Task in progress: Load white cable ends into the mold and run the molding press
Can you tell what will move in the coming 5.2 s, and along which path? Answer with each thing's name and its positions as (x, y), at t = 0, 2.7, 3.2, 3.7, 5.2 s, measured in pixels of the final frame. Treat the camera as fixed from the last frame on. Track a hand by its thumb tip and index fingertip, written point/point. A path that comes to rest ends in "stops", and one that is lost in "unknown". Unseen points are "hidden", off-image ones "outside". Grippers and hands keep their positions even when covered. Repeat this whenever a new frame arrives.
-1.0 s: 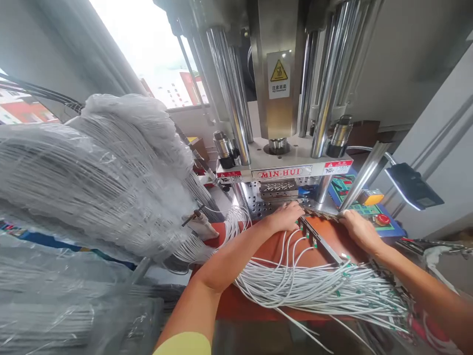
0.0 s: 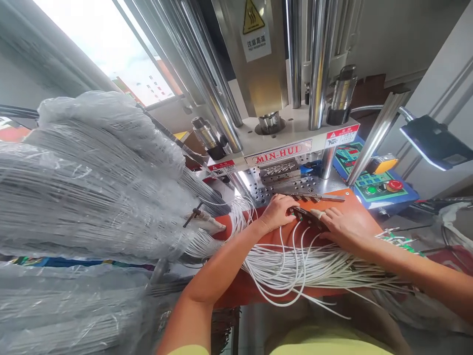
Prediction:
metal fixture bar with white cables: (308, 218) (273, 172) (275, 173) (273, 173) (289, 168)
left hand: (293, 215)/(301, 207) (267, 171)/(263, 168) (266, 170)/(264, 166) (261, 173)/(263, 169) (285, 170)/(286, 173)

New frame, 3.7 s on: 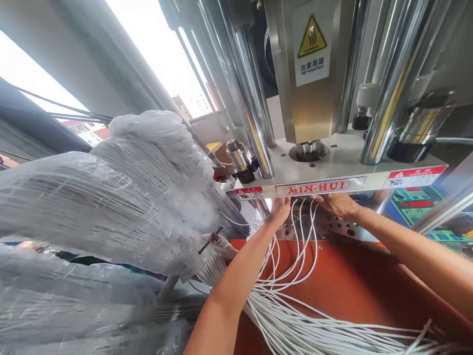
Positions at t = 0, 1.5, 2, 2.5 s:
metal fixture bar with white cables: (304, 199) (325, 198) stops
left hand: (290, 197)/(292, 193) (320, 200)/(320, 202) (319, 196)/(319, 194) (320, 197)/(325, 196)
right hand: (313, 196)/(314, 197) (331, 194)/(328, 192) (328, 192)/(329, 188) (329, 193)/(330, 188)

